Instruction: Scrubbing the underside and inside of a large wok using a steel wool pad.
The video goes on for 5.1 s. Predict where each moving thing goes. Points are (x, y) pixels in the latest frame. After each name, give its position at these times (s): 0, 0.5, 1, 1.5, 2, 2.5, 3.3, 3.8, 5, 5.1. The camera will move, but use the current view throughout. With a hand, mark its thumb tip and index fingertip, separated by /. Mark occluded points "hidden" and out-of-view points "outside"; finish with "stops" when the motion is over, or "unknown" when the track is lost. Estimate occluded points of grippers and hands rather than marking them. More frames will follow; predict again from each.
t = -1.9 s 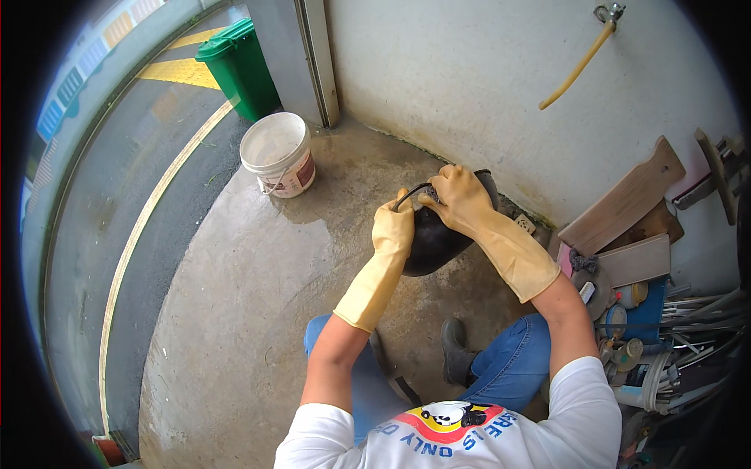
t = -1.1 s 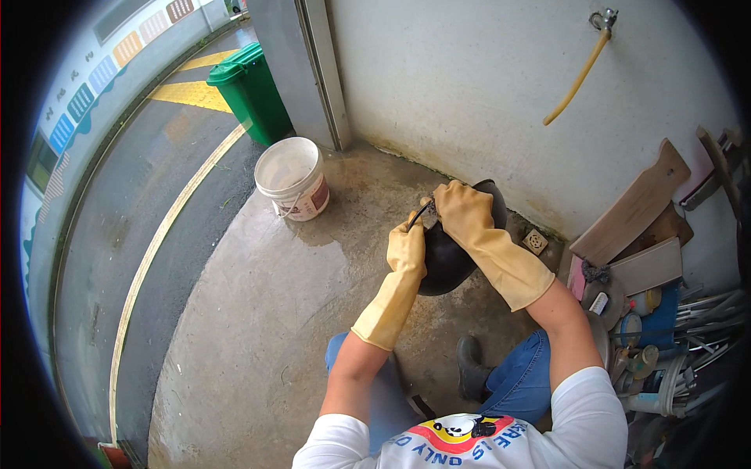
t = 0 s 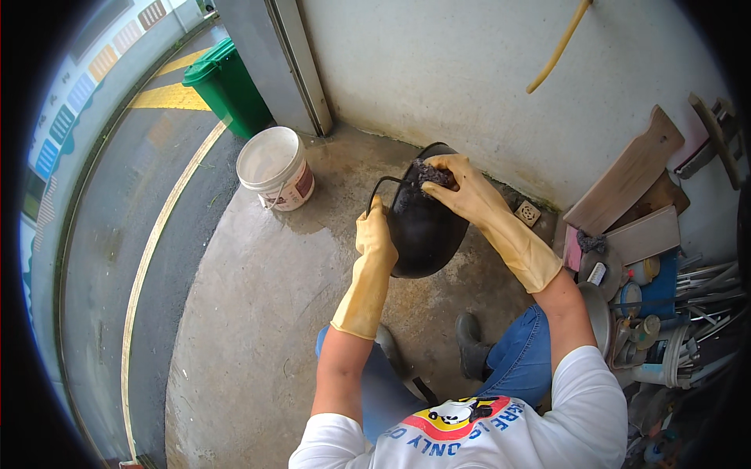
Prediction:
large black wok: (427, 216) (433, 221) (440, 219) (436, 219) (439, 221) (438, 227) (438, 220) (442, 226) (440, 225) (436, 225)
steel wool pad: (435, 177) (411, 186) (418, 176) (437, 151) (424, 179) (430, 185) (454, 160) (451, 184) (442, 190) (440, 184)
left hand: (375, 197)/(388, 211) (384, 194)/(395, 215) (399, 193)/(403, 216) (383, 195)/(394, 216) (392, 192)/(401, 216) (388, 196)/(397, 217) (384, 188)/(392, 209) (393, 185)/(396, 210) (390, 187)/(396, 212) (387, 187)/(393, 212)
right hand: (431, 178)/(436, 161) (425, 183)/(415, 184) (433, 174)/(414, 172) (447, 157)/(446, 148) (443, 174)/(436, 174) (443, 176)/(435, 170) (460, 164)/(457, 151) (456, 198)/(436, 176) (448, 195)/(435, 181) (454, 192)/(443, 176)

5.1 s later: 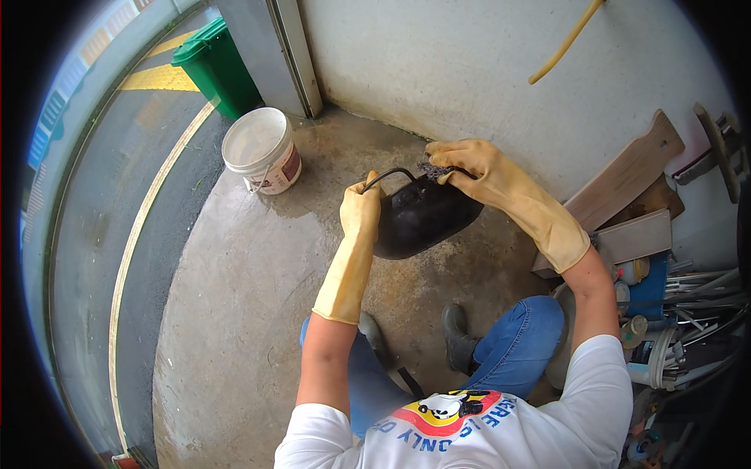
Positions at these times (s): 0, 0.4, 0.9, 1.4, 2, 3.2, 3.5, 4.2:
large black wok: (427, 213) (425, 216) (429, 215) (435, 217) (431, 213) (430, 215) (430, 213) (402, 206)
steel wool pad: (434, 171) (429, 179) (428, 177) (444, 178) (454, 165) (433, 176) (427, 175) (424, 144)
left hand: (377, 172)/(382, 198) (377, 172)/(381, 197) (383, 176)/(385, 198) (391, 176)/(394, 201) (381, 173)/(388, 197) (378, 176)/(386, 199) (379, 173)/(385, 198) (335, 185)/(342, 201)
right hand: (449, 181)/(437, 163) (445, 193)/(439, 182) (435, 175)/(431, 176) (448, 179)/(450, 181) (461, 166)/(462, 171) (435, 179)/(431, 176) (431, 178)/(427, 175) (416, 146)/(418, 146)

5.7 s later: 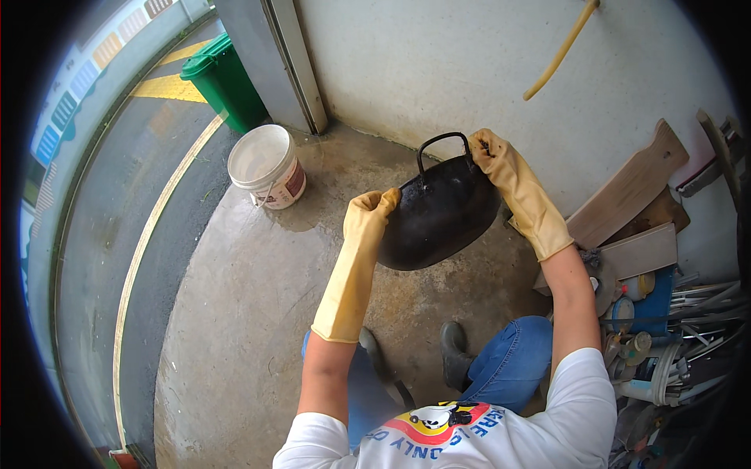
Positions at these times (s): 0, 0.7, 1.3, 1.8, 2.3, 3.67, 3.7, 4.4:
large black wok: (439, 212) (426, 205) (420, 195) (414, 198) (410, 198) (417, 208) (419, 207) (426, 211)
steel wool pad: (483, 148) (422, 144) (422, 168) (404, 157) (416, 149) (405, 166) (407, 157) (418, 163)
left hand: (395, 191)/(395, 203) (388, 182)/(387, 197) (376, 182)/(380, 200) (369, 185)/(375, 203) (366, 185)/(372, 201) (379, 192)/(382, 208) stops
right hand: (474, 147)/(477, 150) (418, 162)/(420, 154) (420, 192)/(415, 171) (399, 169)/(394, 164) (425, 146)/(417, 147) (426, 159)/(405, 153) (424, 161)/(403, 156) (429, 174)/(410, 172)

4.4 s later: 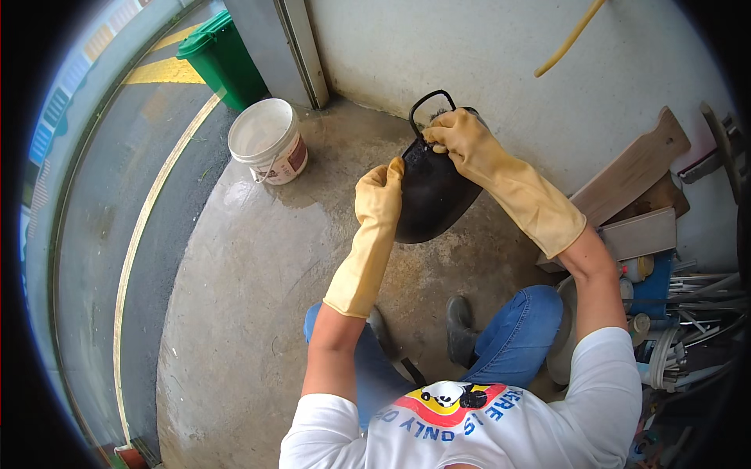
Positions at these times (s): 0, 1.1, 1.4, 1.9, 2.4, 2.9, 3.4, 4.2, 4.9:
large black wok: (439, 181) (430, 169) (412, 166) (417, 167) (430, 172) (433, 169) (434, 177) (427, 190) (409, 182)
steel wool pad: (434, 131) (423, 145) (432, 165) (416, 141) (419, 137) (414, 168) (450, 144) (438, 118) (447, 144)
left hand: (395, 161)/(394, 177) (386, 162)/(393, 175) (372, 157)/(387, 174) (378, 160)/(389, 176) (387, 167)/(398, 174) (380, 165)/(399, 182) (405, 162)/(386, 171) (393, 158)/(382, 170) (364, 156)/(364, 172)
right hand: (445, 143)/(426, 140) (416, 163)/(408, 155) (427, 175)/(420, 168) (405, 163)/(397, 156) (411, 161)/(402, 151) (404, 188)/(398, 186) (452, 168)/(430, 152) (433, 134)/(428, 129) (447, 147)/(441, 136)

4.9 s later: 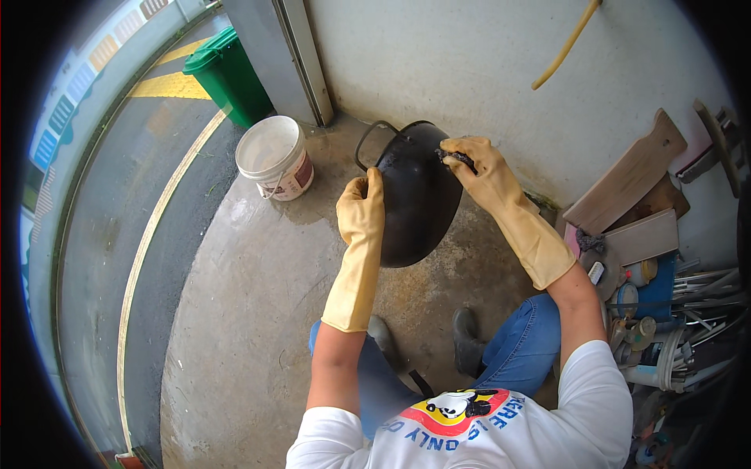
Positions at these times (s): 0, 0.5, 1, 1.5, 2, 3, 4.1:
large black wok: (417, 195) (427, 204) (435, 204) (444, 206) (443, 208) (455, 215) (435, 203)
steel wool pad: (452, 157) (429, 134) (434, 131) (441, 126) (422, 130) (477, 135) (472, 120)
left hand: (374, 170)/(373, 185) (390, 175)/(383, 188) (400, 174)/(390, 185) (413, 179)/(403, 189) (417, 183)/(405, 193) (430, 189)/(417, 196) (397, 180)/(389, 189)
right hand: (452, 160)/(447, 150) (437, 150)/(427, 148) (425, 139)/(434, 123) (433, 136)/(439, 132) (425, 144)/(422, 142) (471, 138)/(471, 130) (476, 120)/(477, 115)

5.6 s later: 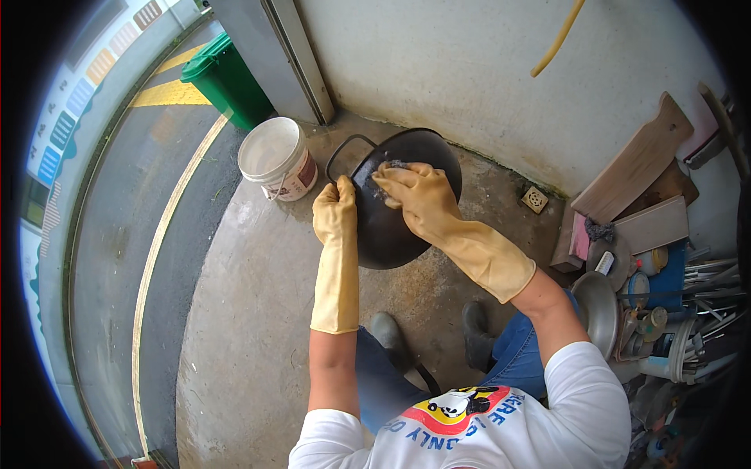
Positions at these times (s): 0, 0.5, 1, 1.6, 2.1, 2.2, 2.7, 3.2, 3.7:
large black wok: (405, 198) (398, 197) (375, 201) (389, 199) (390, 197) (388, 189) (412, 205) (429, 246) (431, 260)
steel wool pad: (387, 177) (418, 151) (388, 180) (435, 154) (438, 153) (439, 146) (447, 168) (428, 213) (426, 236)
left hand: (345, 177)/(350, 201) (343, 177)/(351, 197) (322, 183)/(336, 203) (331, 184)/(340, 210) (324, 188)/(335, 209) (318, 184)/(330, 203) (348, 221)/(362, 217) (378, 265)/(391, 258) (383, 285)/(393, 296)
right hand: (396, 179)/(394, 172) (419, 161)/(426, 138) (403, 189)/(390, 166) (445, 163)/(442, 147) (444, 164)/(438, 144) (451, 157)/(443, 137) (455, 179)/(445, 158) (434, 220)/(425, 207) (430, 246)/(424, 233)

